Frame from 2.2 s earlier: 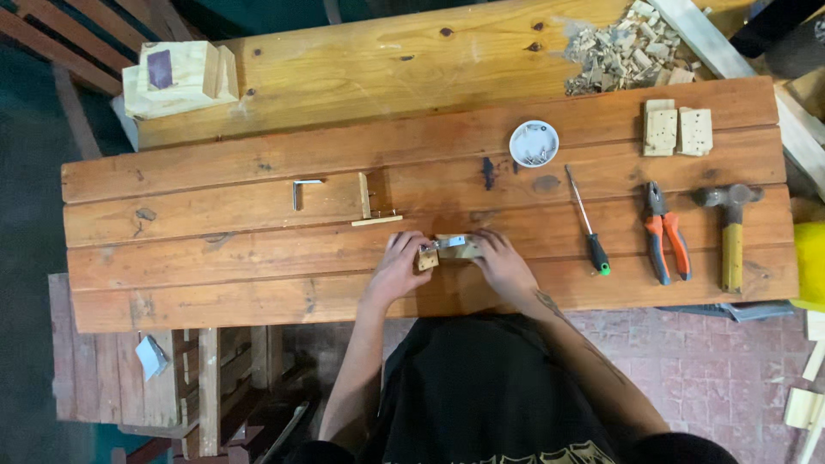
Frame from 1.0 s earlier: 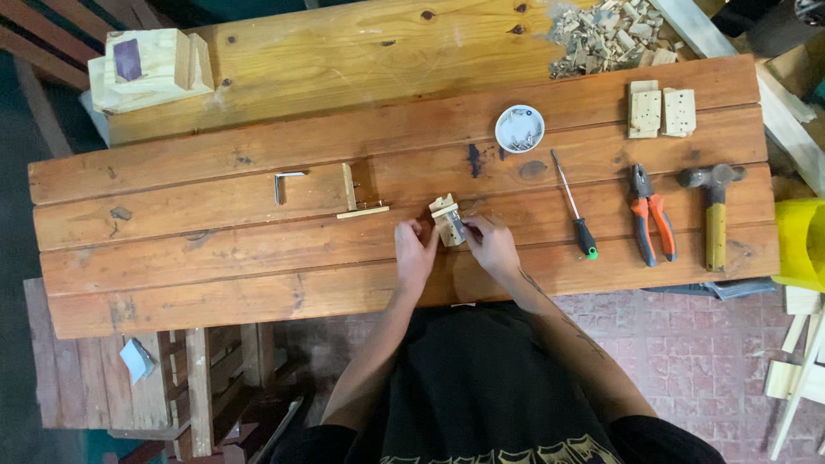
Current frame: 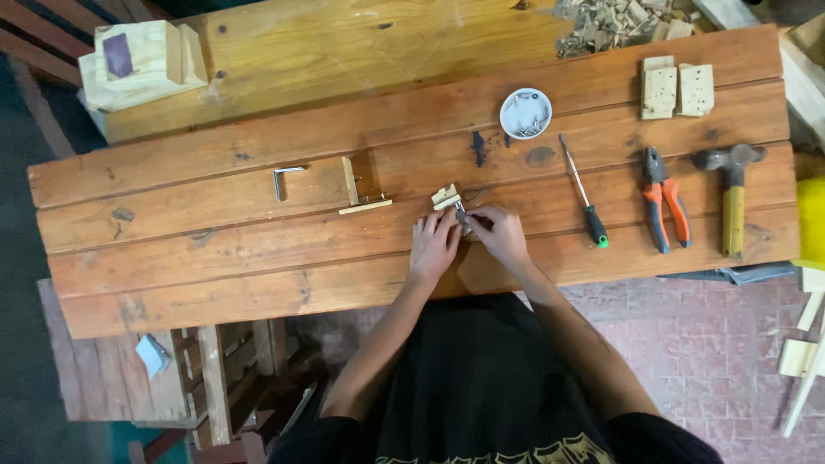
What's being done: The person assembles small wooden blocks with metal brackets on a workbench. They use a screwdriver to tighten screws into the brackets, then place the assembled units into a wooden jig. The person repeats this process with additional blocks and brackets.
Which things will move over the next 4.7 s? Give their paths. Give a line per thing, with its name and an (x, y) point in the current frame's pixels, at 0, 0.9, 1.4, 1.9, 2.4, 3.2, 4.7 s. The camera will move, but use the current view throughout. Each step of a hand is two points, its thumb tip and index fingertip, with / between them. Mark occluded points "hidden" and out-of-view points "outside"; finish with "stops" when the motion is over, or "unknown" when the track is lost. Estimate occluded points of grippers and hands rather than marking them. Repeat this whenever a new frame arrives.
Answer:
right hand: (467, 220)/(467, 215) (468, 219)/(467, 214) (468, 219)/(466, 215) (469, 220)/(467, 215) (505, 161)/(503, 158) (518, 109)/(508, 111) (468, 226)/(474, 213)

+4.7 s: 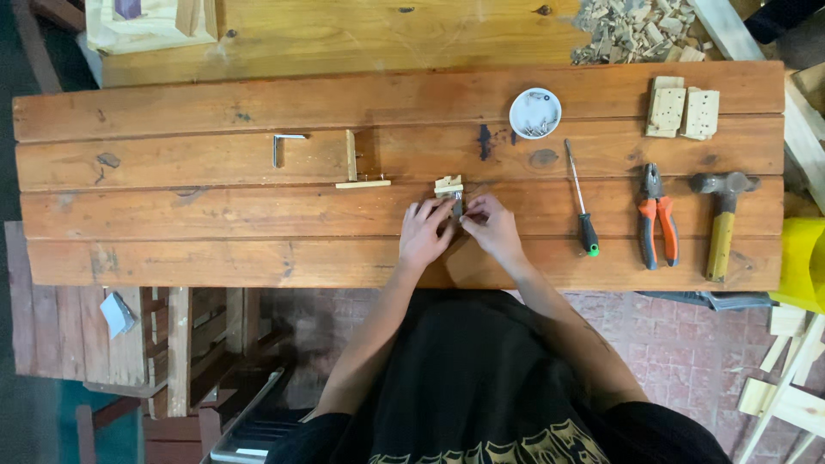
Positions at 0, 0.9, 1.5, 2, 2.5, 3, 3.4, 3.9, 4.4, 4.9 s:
wooden block assembly with metal bracket: (451, 197) (445, 190) (443, 190) stops
screwdriver with black and green handle: (583, 211) (581, 214) (531, 193) (494, 207) (490, 209) (470, 208) (468, 203) (469, 199) (470, 194) (466, 203)
right hand: (463, 221)/(470, 209) (564, 233)/(606, 225) (512, 196)/(531, 179) (483, 208)/(491, 197) (478, 208)/(486, 201) (472, 215)/(477, 197) (460, 213)/(467, 191) (447, 197)/(485, 193) (451, 198)/(486, 190) (468, 194)/(482, 201)

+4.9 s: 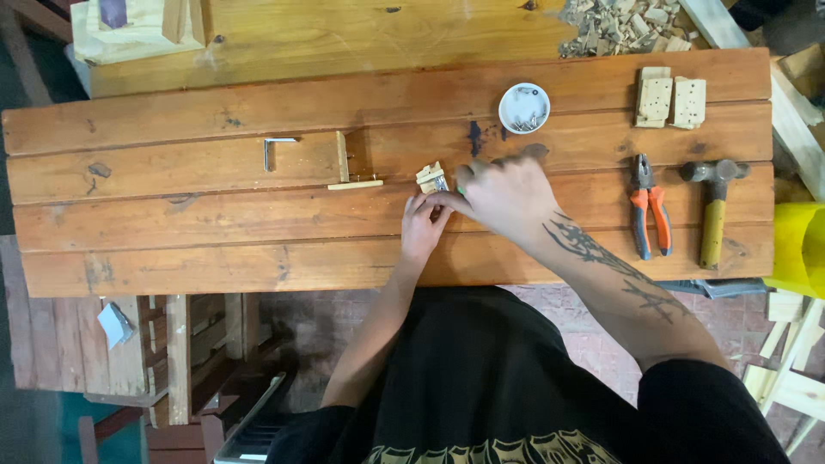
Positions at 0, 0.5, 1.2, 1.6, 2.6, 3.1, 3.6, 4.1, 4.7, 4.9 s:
screwdriver with black and green handle: (460, 192) hidden hidden (437, 191) (516, 200) (538, 202) (527, 194) stops
right hand: (462, 183)/(476, 189) (441, 196)/(453, 178) (459, 197)/(458, 203) (460, 197)/(451, 207) (468, 192)/(475, 201) (543, 214)/(555, 203) (523, 129)/(531, 133) (527, 114)/(526, 117) (463, 199)/(461, 191) (462, 195)/(457, 186)

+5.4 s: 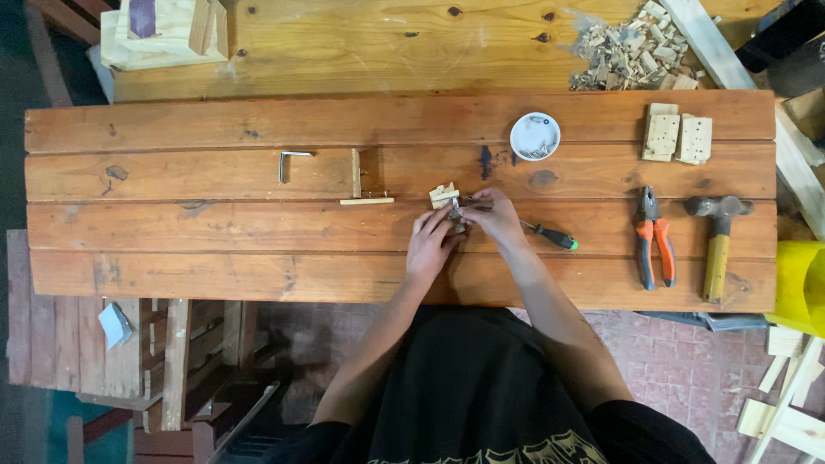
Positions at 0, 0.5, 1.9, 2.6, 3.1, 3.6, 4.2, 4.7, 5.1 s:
screwdriver with black and green handle: (536, 228) (536, 228) (530, 216) (485, 209) (473, 199) (467, 221) (457, 212) (451, 206) (498, 212)
left hand: (466, 236)/(455, 225) (464, 239)/(451, 231) (456, 215)/(454, 210) (453, 214)/(454, 210) stops
right hand: (462, 212)/(474, 197) (456, 213)/(472, 201) (528, 227)/(540, 212) (477, 212)/(491, 200) (456, 195)/(490, 193) (455, 219)/(488, 221) (460, 203)/(466, 211) (463, 219)/(455, 224) (455, 227)/(464, 225)

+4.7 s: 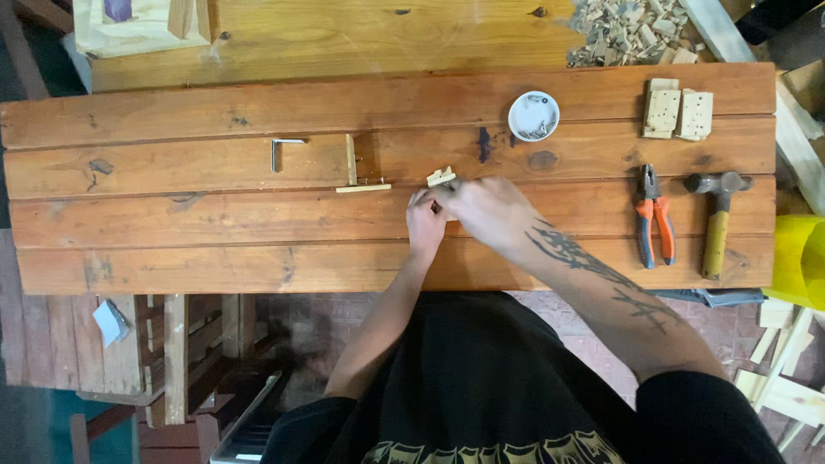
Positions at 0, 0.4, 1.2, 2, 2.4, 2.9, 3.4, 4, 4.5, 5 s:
wooden block assembly with metal bracket: (442, 182) (447, 184) (450, 194) (460, 190) (472, 193) (488, 202) (404, 116) (354, 101) (353, 98) (361, 96)
screwdriver with black and green handle: (452, 188) (499, 193) (570, 199) (553, 197) stops
left hand: (444, 201)/(443, 200) (447, 201)/(447, 199) (453, 202)/(452, 194) (451, 223)/(446, 198) (456, 220)/(454, 193) (472, 229)/(467, 200) (392, 150)/(388, 147) (345, 120)/(342, 115) (332, 119)/(334, 122) (543, 144)/(544, 143)
right hand: (465, 201)/(457, 207) (457, 210)/(465, 207) (572, 215)/(588, 204) (486, 181)/(480, 173) (479, 196)/(485, 183) (503, 216)/(511, 202) (425, 130)/(428, 112) (374, 106)/(374, 92) (373, 106)/(373, 74) (609, 146)/(628, 135)

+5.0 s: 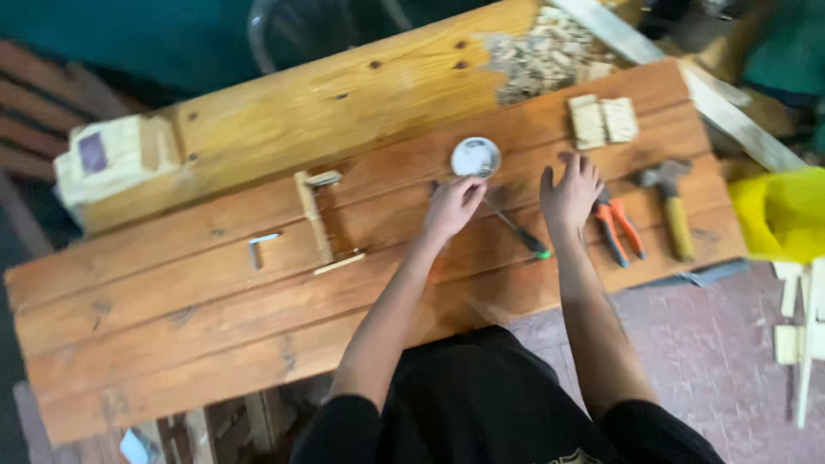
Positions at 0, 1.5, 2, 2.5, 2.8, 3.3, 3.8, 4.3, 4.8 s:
small wooden block with drilled holes: (588, 124) (475, 203) (438, 256) stops
L-shaped metal bracket: (255, 244) (255, 244) (255, 244) (259, 236) (264, 233) (262, 240) (359, 264) (437, 266) (438, 265)
left hand: (485, 187)/(487, 185) (455, 236)/(441, 212) (421, 272)/(422, 269) (278, 277)/(249, 269) (270, 266)/(247, 259) (257, 264)/(247, 267) (348, 286)/(324, 264) (428, 277)/(425, 266) (432, 276)/(428, 265)
right hand: (548, 173)/(561, 161) (488, 220)/(493, 200) (445, 273)/(440, 249) (287, 239)/(274, 230) (280, 235)/(275, 223) (279, 239)/(276, 232) (374, 259)/(372, 252) (448, 270)/(446, 260) (452, 265)/(451, 257)

